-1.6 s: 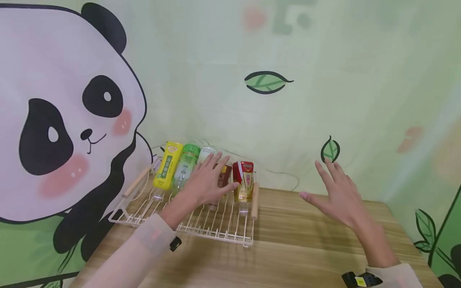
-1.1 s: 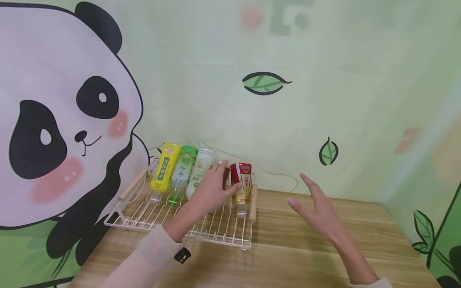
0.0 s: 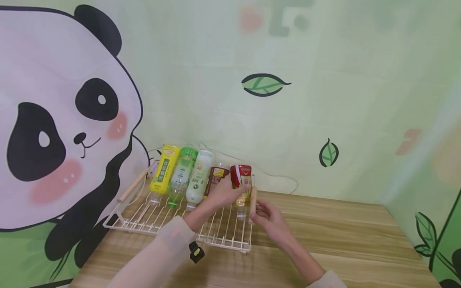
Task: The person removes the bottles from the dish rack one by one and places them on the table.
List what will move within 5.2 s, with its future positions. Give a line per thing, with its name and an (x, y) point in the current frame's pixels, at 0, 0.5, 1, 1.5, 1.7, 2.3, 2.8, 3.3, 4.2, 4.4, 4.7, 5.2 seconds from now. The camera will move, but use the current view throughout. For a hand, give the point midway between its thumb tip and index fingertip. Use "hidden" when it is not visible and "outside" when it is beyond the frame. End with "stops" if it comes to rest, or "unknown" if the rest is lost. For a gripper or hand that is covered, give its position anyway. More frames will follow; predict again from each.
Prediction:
red and gold label bottle: (242, 186) (242, 186) (243, 185) (243, 185) (244, 184) (244, 183) (243, 182) (248, 172) (265, 196) (265, 198) (266, 199) (269, 199)
left hand: (240, 177) (240, 178) (235, 182) (236, 184) (237, 183) (235, 179) (235, 179) (240, 172) (259, 193) (260, 194) (262, 195) (264, 194)
right hand: (249, 201) (248, 203) (248, 202) (248, 202) (248, 202) (248, 203) (249, 205) (268, 192) (265, 194) (263, 196) (266, 197) (269, 196)

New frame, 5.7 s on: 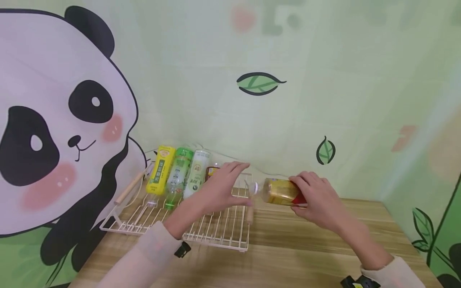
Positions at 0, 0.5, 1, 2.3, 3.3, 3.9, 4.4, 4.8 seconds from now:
red and gold label bottle: (282, 192) (316, 185) (358, 185) (401, 211) (394, 217) stops
dark brown label bottle: (211, 174) (211, 174) (211, 174) (216, 182) (220, 183) stops
left hand: (247, 180) (223, 170) (215, 169) (214, 177) (215, 184) (216, 186) (217, 189) (219, 190)
right hand: (283, 190) (310, 186) (343, 181) (388, 206) (384, 213) (381, 218) (378, 224) (383, 220)

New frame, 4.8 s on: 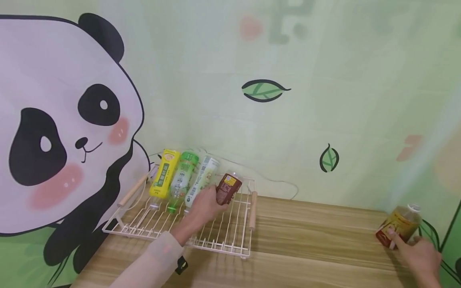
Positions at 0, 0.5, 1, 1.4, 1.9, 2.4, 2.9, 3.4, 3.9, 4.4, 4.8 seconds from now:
dark brown label bottle: (227, 190) (231, 188) (246, 190) (258, 194) (263, 202) (264, 205) (266, 206) (271, 200) (293, 191) (315, 190) (332, 194)
left hand: (221, 195) (225, 190) (237, 191) (248, 192) (254, 197) (256, 201) (257, 201) (259, 194) (239, 176) (219, 169) (208, 169)
right hand: (387, 230) (359, 201) (303, 189) (278, 189) (263, 198) (262, 201) (264, 202) (271, 196) (293, 189) (312, 188) (326, 192)

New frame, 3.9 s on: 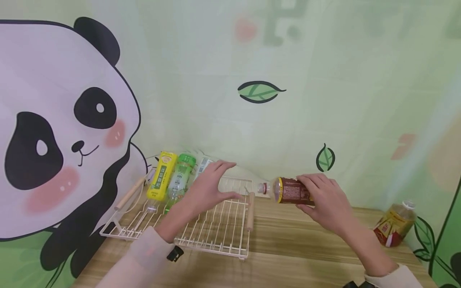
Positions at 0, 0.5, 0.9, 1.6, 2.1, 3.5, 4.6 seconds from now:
dark brown label bottle: (290, 191) (311, 190) (328, 193) (355, 199) (368, 212) (368, 220) (367, 219)
white and pale green bottle: (202, 166) (202, 166) (202, 166) (202, 166) (202, 166) (198, 180) (198, 180)
left hand: (236, 177) (216, 170) (205, 170) (198, 176) (198, 180) (199, 186) (199, 187)
right hand: (289, 189) (309, 188) (322, 192) (343, 197) (354, 208) (357, 218) (356, 217)

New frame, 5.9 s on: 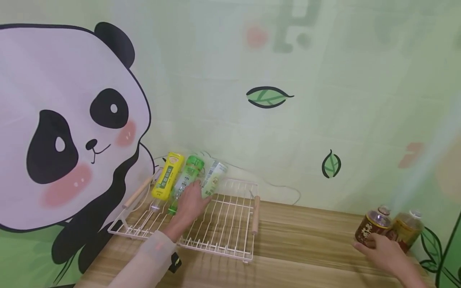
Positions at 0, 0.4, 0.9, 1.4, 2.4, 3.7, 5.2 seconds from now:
white and pale green bottle: (212, 182) (224, 181) (255, 193) (259, 203) (261, 209) (260, 210) (337, 207)
left hand: (206, 186) (216, 186) (241, 195) (250, 199) (254, 205) (254, 203) (195, 171)
right hand: (347, 233) (318, 216) (274, 196) (260, 199) (262, 206) (264, 208) (327, 206)

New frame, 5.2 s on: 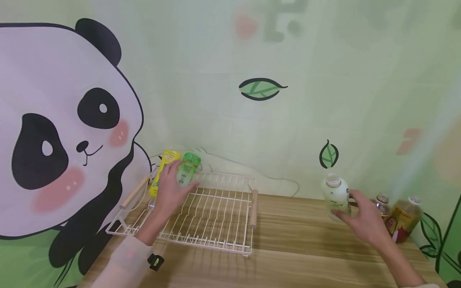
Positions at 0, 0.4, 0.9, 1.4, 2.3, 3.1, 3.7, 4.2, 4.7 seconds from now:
white and pale green bottle: (336, 197) (346, 199) (351, 203) (350, 207) stops
left hand: (191, 168) (186, 171) (184, 176) (185, 176) (186, 177) (184, 183) (183, 186) (184, 186) (189, 184)
right hand: (325, 197) (332, 198) (336, 202) (337, 205) (337, 208) (337, 210) (336, 213) (337, 220) (335, 221)

